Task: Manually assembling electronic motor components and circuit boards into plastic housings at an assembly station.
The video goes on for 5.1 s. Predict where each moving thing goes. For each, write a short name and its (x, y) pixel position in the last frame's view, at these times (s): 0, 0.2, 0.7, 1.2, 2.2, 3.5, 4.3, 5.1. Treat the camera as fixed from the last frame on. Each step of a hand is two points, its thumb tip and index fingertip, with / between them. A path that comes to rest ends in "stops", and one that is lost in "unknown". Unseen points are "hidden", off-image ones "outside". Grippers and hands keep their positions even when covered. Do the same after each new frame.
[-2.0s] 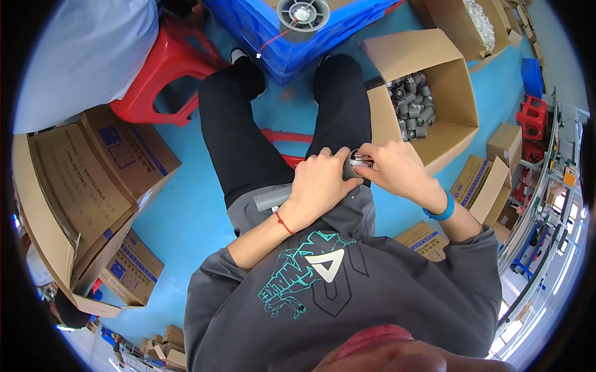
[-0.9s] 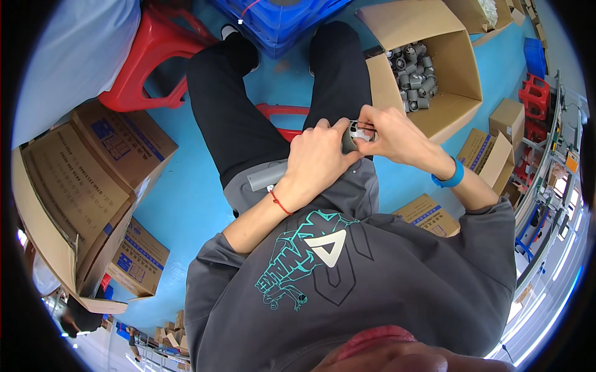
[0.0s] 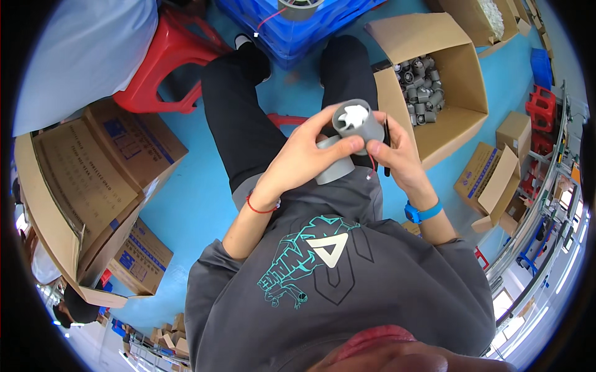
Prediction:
gray fan housing with blue battery: (333, 166) (311, 156) (317, 160) (315, 154) (321, 173) (318, 178) (326, 170) (331, 174)
gray cylindrical motor unit with red wire: (359, 126) (378, 118) (347, 117) (338, 126) (341, 123) (313, 105) (317, 106) (323, 107)
black tweezers: (386, 144) (408, 136) (381, 147) (377, 136) (349, 100) (340, 157) (336, 154) (341, 154)
left hand: (360, 143)/(353, 114) (309, 102)/(330, 107) (279, 99)/(310, 105) (280, 97)/(309, 101) (307, 118)/(336, 118) (290, 139)/(309, 93) (308, 134)/(310, 98) (314, 143)/(324, 95)
right hand: (369, 142)/(363, 119) (376, 135)/(385, 107) (333, 140)/(372, 99) (342, 147)/(353, 103) (334, 128)/(350, 112) (352, 167)/(343, 156) (347, 158)/(355, 154) (346, 154)/(370, 175)

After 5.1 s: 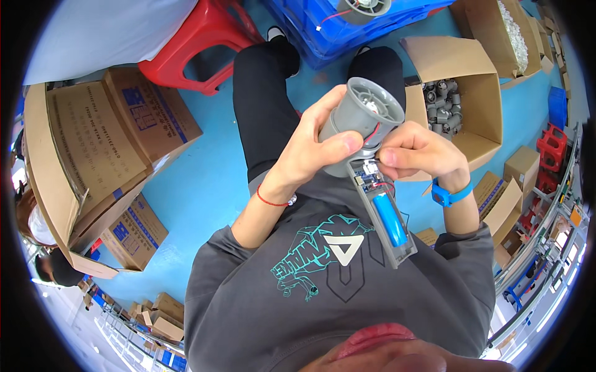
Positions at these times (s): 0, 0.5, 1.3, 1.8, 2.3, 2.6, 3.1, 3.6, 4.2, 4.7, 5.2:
gray fan housing with blue battery: (367, 175) (379, 186) (373, 203) (370, 209) (357, 192) (355, 193) (348, 201) (351, 201) (350, 188) (358, 170) (338, 190)
gray cylindrical motor unit with red wire: (370, 110) (380, 127) (375, 149) (372, 156) (354, 136) (352, 136) (350, 143) (352, 147) (338, 140) (336, 134) (325, 135)
black tweezers: (377, 158) hidden hidden hidden (401, 176) (393, 178) (383, 194) (382, 195) (426, 177) (392, 161) (381, 160)
left hand: (359, 142)/(369, 99) (378, 170)/(376, 99) (367, 164)/(377, 112) (360, 149)/(368, 127) (328, 117)/(355, 122) (323, 113)/(350, 128) (318, 121)/(351, 135) (323, 136)/(352, 140) (326, 143)/(341, 133) (347, 145)/(341, 129) (317, 134)/(330, 126)
right hand: (384, 158)/(399, 181) (389, 165)/(402, 184) (404, 197)/(406, 206) (411, 208)/(405, 218) (394, 175)/(393, 186) (384, 181)/(385, 186) (387, 190)/(375, 211) (392, 192)/(369, 214) (412, 174)/(411, 167) (396, 172)/(406, 167) (387, 167)/(394, 163)

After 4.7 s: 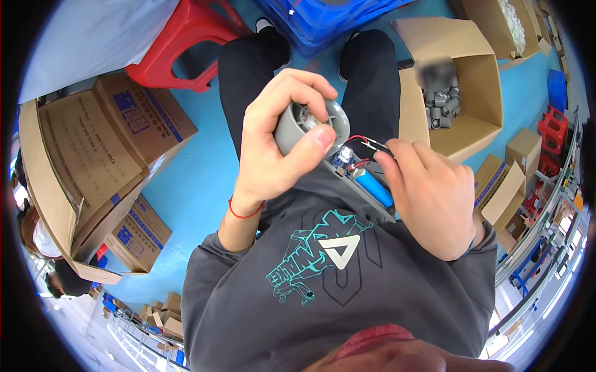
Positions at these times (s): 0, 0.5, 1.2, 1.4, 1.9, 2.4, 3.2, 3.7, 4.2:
gray fan housing with blue battery: (341, 161) (317, 185) (315, 202) (315, 203) (316, 206) (321, 205) (319, 216) (318, 209) (320, 204)
gray cylindrical motor unit with red wire: (314, 123) (300, 125) (316, 135) (315, 137) (315, 141) (322, 138) (318, 151) (317, 147) (319, 145)
black tweezers: (382, 149) (368, 149) (347, 179) (348, 183) (350, 185) (355, 182) (359, 200) (355, 195) (353, 188)
left hand: (326, 134)/(320, 117) (289, 125)/(307, 114) (274, 119)/(327, 115) (274, 121)/(325, 120) (275, 130)/(315, 135) (278, 118)/(318, 129) (286, 155)/(326, 103) (285, 138)/(313, 121) (284, 129)/(307, 127)
right hand: (386, 160)/(397, 155) (375, 156)/(383, 151) (345, 189)/(351, 180) (344, 192)/(350, 184) (347, 198)/(354, 182) (352, 196)/(358, 184) (361, 215)/(373, 197) (362, 205)/(371, 192) (360, 199)/(369, 191)

